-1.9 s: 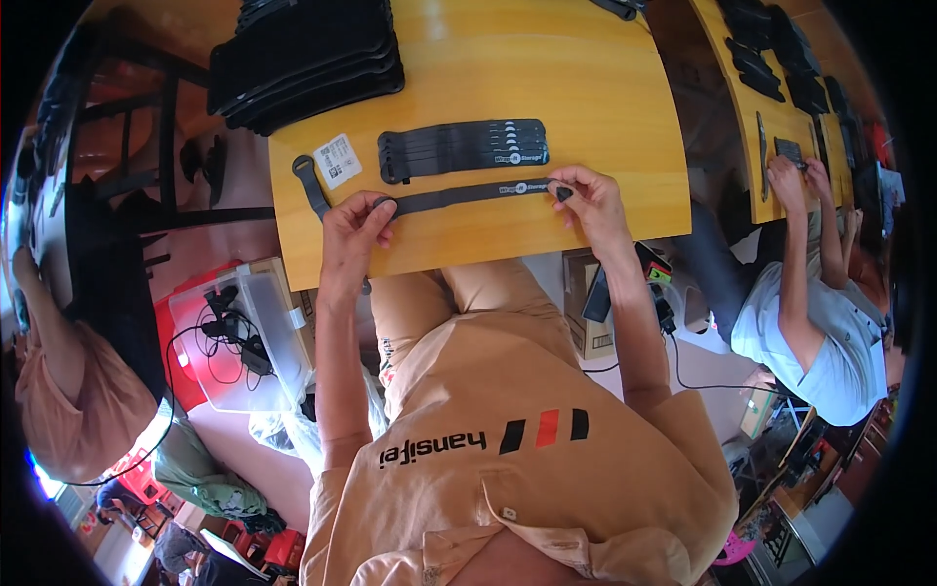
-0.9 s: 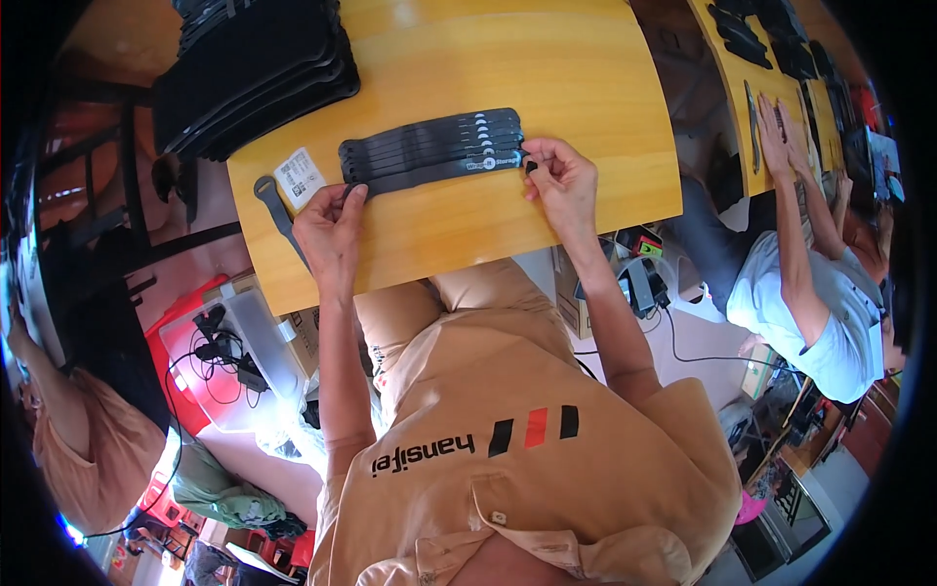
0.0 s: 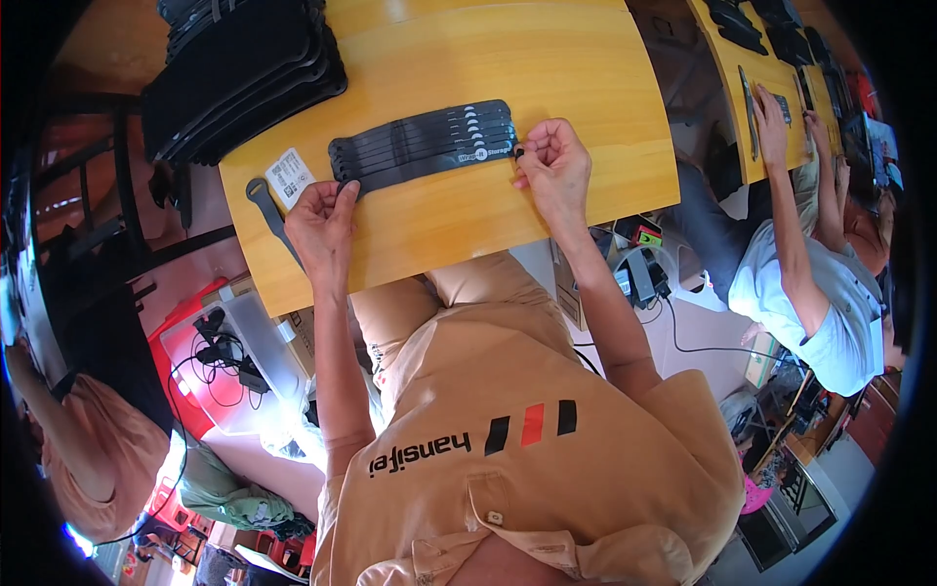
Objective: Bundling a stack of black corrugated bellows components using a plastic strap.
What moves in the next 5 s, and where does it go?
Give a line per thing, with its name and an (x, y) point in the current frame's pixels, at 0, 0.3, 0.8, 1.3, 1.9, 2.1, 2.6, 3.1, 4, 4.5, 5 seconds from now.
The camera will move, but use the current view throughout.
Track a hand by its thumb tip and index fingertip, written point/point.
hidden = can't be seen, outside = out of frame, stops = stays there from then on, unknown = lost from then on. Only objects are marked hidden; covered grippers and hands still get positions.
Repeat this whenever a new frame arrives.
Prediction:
thin bunch of black straps: (280, 231) (280, 231) (280, 231) (280, 231) (280, 231) (280, 231) (280, 231) (280, 231) (289, 247) (297, 319) (308, 316)
left hand: (352, 183)/(346, 190) (353, 182)/(346, 190) (352, 184)/(345, 191) (352, 182)/(342, 190) (352, 178)/(339, 187) (350, 177)/(336, 185) (329, 170)/(308, 163) unknown
right hand: (519, 148)/(529, 138) (521, 147)/(528, 141) (520, 146)/(527, 144) (520, 147)/(526, 145) (518, 147)/(522, 144) (517, 144)/(521, 141) (531, 141)/(529, 126) (449, 173)/(452, 118) (355, 286)/(328, 279) (372, 313)/(344, 304) (388, 307)/(361, 299)

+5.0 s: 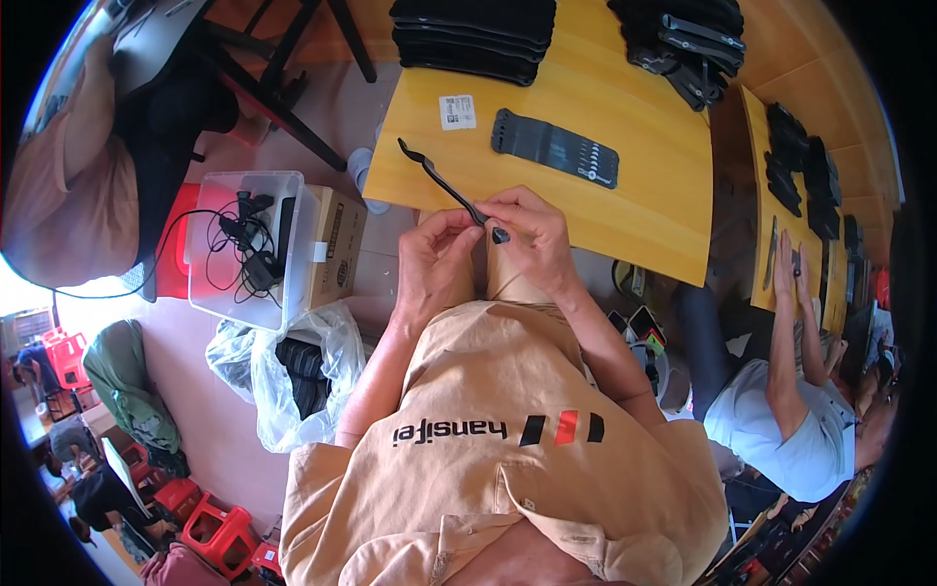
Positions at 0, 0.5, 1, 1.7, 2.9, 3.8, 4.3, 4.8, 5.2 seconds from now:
thin bunch of black straps: (444, 183) (445, 188) (446, 181) (443, 191) (423, 192) (427, 175) (457, 195) (476, 212) (446, 214)
left hand: (474, 230)/(477, 217) (484, 221)/(483, 218) (480, 219)/(484, 225) (478, 232)/(476, 238) (473, 227)/(467, 246) (465, 224)/(464, 247) (467, 241)/(462, 265) (477, 241)/(464, 269) (485, 238)/(468, 269)
right hand: (495, 225)/(483, 203) (498, 224)/(486, 201) (498, 227)/(488, 211) (494, 238)/(484, 228) (484, 236)/(478, 230) (488, 221)/(481, 217) (480, 255)/(489, 256) (494, 246)/(502, 274) (496, 236)/(506, 266)

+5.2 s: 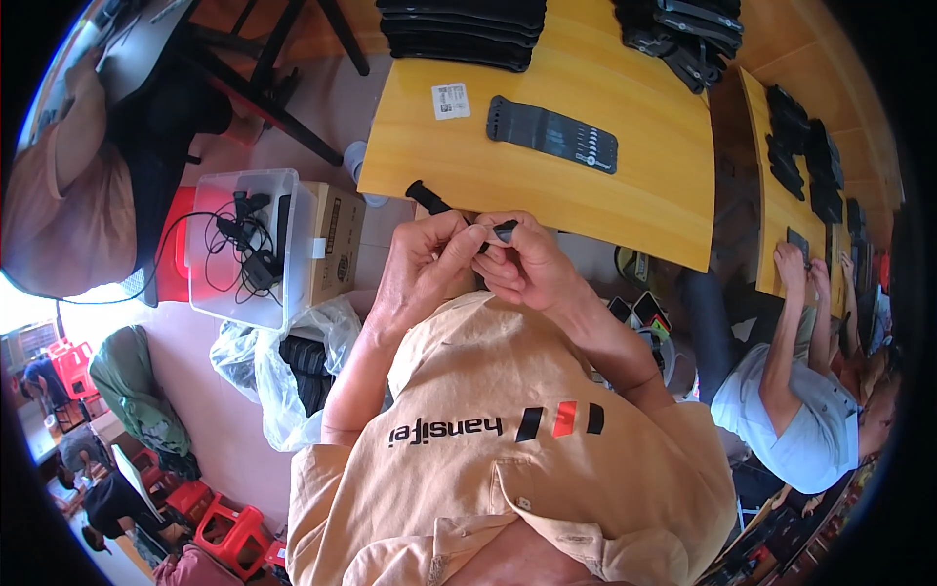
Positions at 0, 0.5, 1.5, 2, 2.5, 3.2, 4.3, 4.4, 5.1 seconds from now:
black strap with white logo: hidden hidden (581, 254) (594, 231) (621, 234) (557, 215) (553, 154) stops
thin bunch of black straps: (439, 207) (458, 204) (234, 202) (385, 153) (408, 150) stops
left hand: (481, 229)/(465, 261) (464, 220)/(462, 257) (193, 247)/(202, 264) (393, 194)/(414, 204) (423, 197)/(444, 216) (547, 225)/(536, 229) (484, 147)/(477, 149) stops
right hand: (493, 227)/(504, 257) (471, 237)/(480, 263) (643, 237)/(640, 256) (639, 242)/(644, 240) (646, 243)/(644, 232) (608, 229)/(603, 211) (605, 185)/(604, 179) (607, 188)/(605, 180) (610, 185)/(619, 176)

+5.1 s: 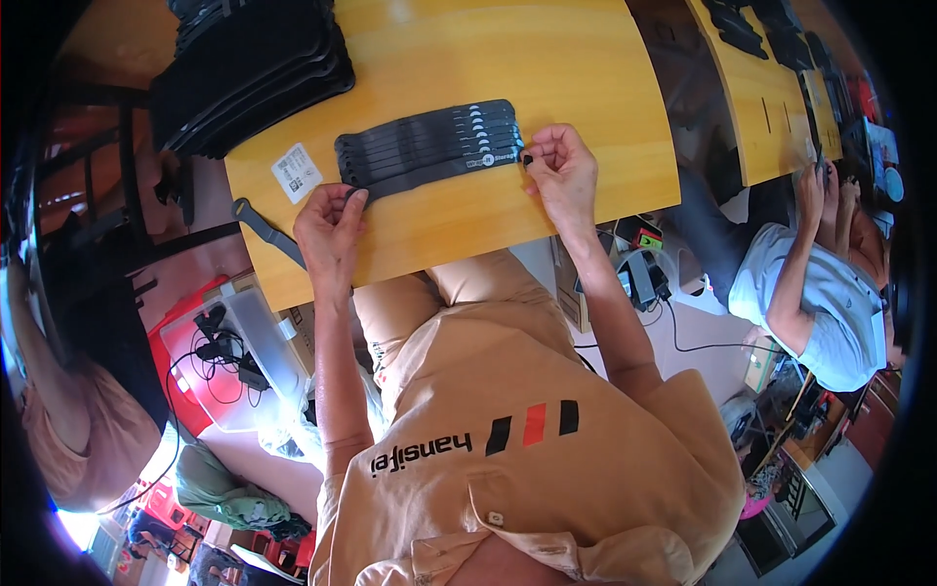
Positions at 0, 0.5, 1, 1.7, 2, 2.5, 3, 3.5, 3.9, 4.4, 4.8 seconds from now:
left hand: (361, 192)/(354, 192) (361, 191)/(353, 193) (359, 188)/(350, 193) (359, 185)/(353, 193) (358, 184)/(352, 192) (357, 183)/(351, 191) (356, 181)/(343, 187) (347, 179)/(329, 175) (467, 175)/(424, 116) (440, 169)/(385, 117) (261, 256)/(243, 236)
right hand: (527, 155)/(533, 139) (527, 153)/(535, 139) (524, 151)/(532, 143) (526, 151)/(533, 147) (526, 148)/(533, 146) (524, 152)/(532, 148) (522, 149)/(528, 144) (531, 143)/(531, 136) (467, 131)/(468, 91) (462, 127)/(463, 82) (431, 209)/(420, 156)

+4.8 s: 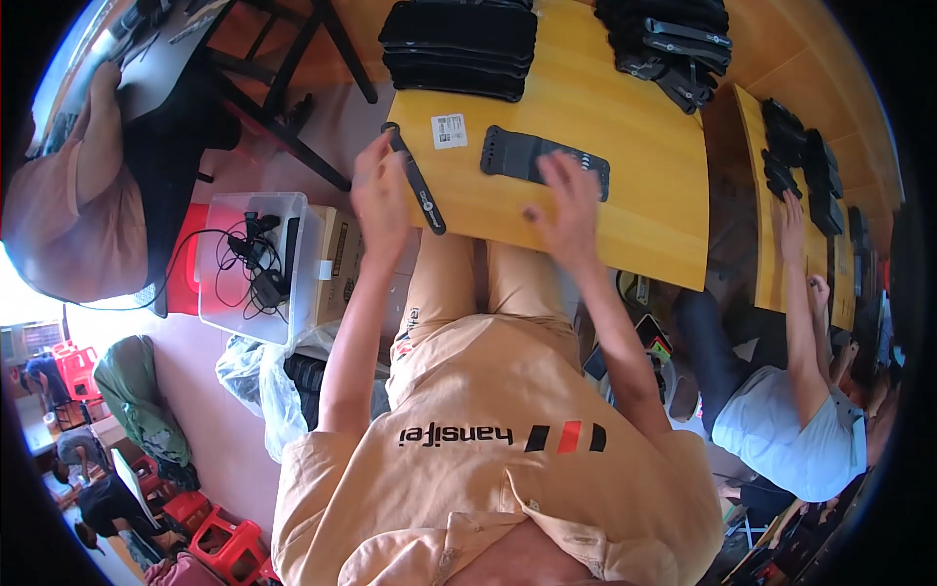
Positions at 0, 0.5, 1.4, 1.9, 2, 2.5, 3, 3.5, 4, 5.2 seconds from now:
thin bunch of black straps: (414, 179) (414, 171) (429, 207) (433, 211) (436, 211) (433, 210) (429, 211) (423, 195) (439, 201) (370, 219)
left hand: (403, 157)/(393, 140) (415, 235)/(428, 234) (455, 230)/(467, 231) (456, 236)/(471, 237) (457, 237)/(472, 239) (456, 237)/(471, 238) (458, 238)/(472, 236) (468, 237)/(474, 228) (466, 266)/(464, 243) (362, 248)/(368, 236)
right hand: (531, 207)/(547, 162) (449, 228)/(442, 215) (487, 259)/(482, 249) (495, 259)/(483, 251) (494, 261)/(482, 254) (491, 261)/(480, 252) (494, 262)/(483, 252) (500, 250)/(488, 233) (442, 218)/(422, 194) (390, 243)/(371, 224)

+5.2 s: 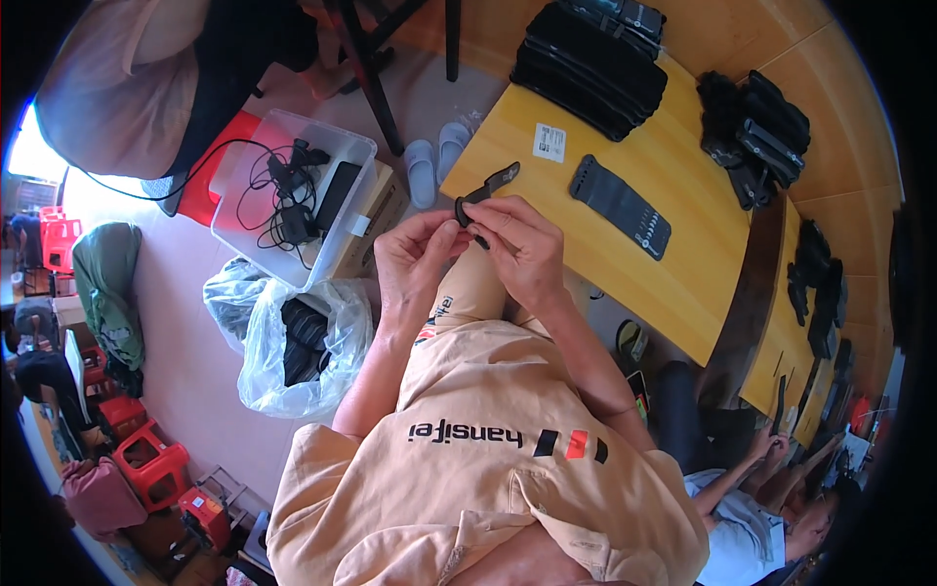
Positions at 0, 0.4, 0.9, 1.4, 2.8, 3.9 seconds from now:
thin bunch of black straps: (471, 198) (475, 198) (491, 202) (495, 195) (500, 190) (506, 191)
left hand: (454, 223)/(460, 213) (455, 222)/(464, 216) (472, 230)/(474, 225) (480, 238)/(482, 228) (482, 218)/(480, 219) (476, 217)/(480, 216)
right hand: (479, 228)/(473, 204) (483, 228)/(477, 205) (493, 232)/(491, 213) (498, 237)/(496, 224) (496, 224)/(498, 214) (490, 229)/(494, 216)

